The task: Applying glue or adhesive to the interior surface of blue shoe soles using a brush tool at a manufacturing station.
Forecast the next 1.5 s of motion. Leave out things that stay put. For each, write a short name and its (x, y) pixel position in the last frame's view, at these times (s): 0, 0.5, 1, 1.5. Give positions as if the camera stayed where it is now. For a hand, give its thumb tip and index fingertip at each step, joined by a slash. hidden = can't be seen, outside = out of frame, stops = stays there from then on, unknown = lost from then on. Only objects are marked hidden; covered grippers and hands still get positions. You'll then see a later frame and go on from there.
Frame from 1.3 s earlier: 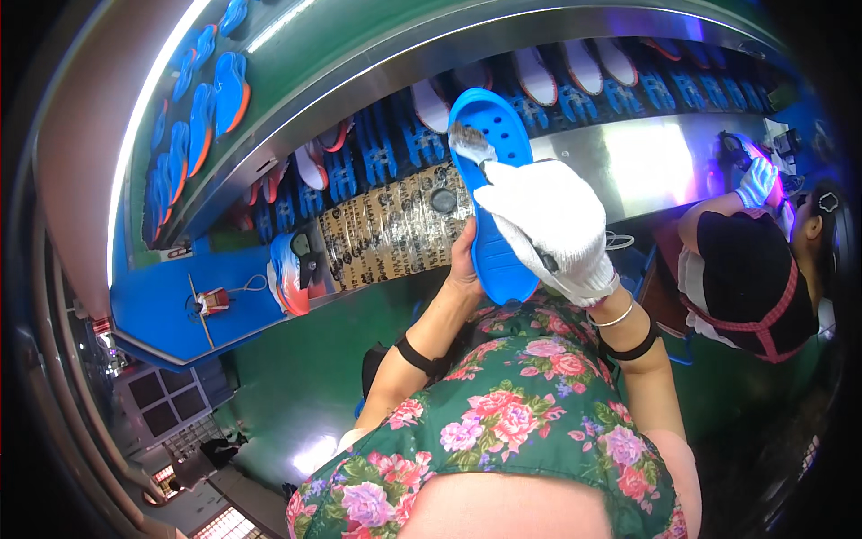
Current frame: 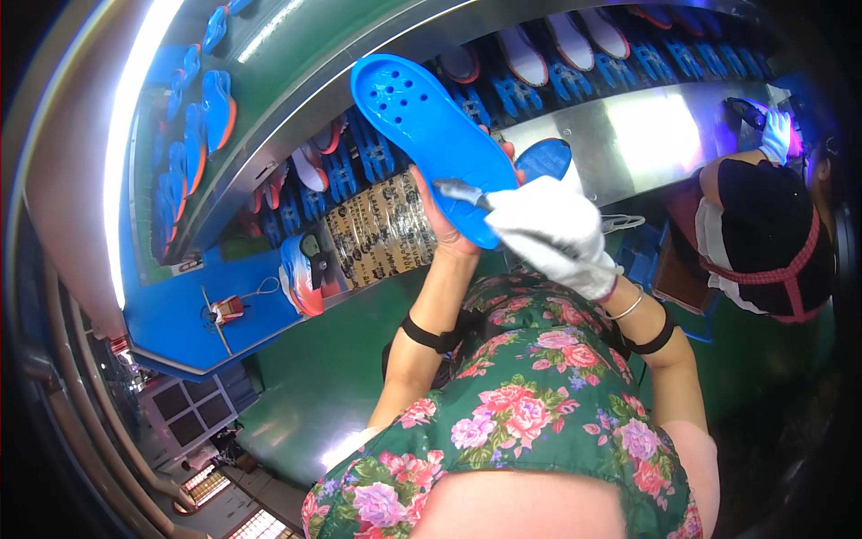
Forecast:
blue shoe sole: (439, 146) (441, 144) (480, 137) (518, 153)
glue brush: (482, 201) (475, 252) (491, 225) (490, 230)
left hand: (402, 167)/(476, 130) (398, 173)/(479, 135) (414, 155)/(501, 139) (439, 153)/(517, 151)
right hand: (504, 243)/(493, 228) (504, 265)/(498, 253) (514, 247)/(508, 230) (526, 274)/(507, 263)

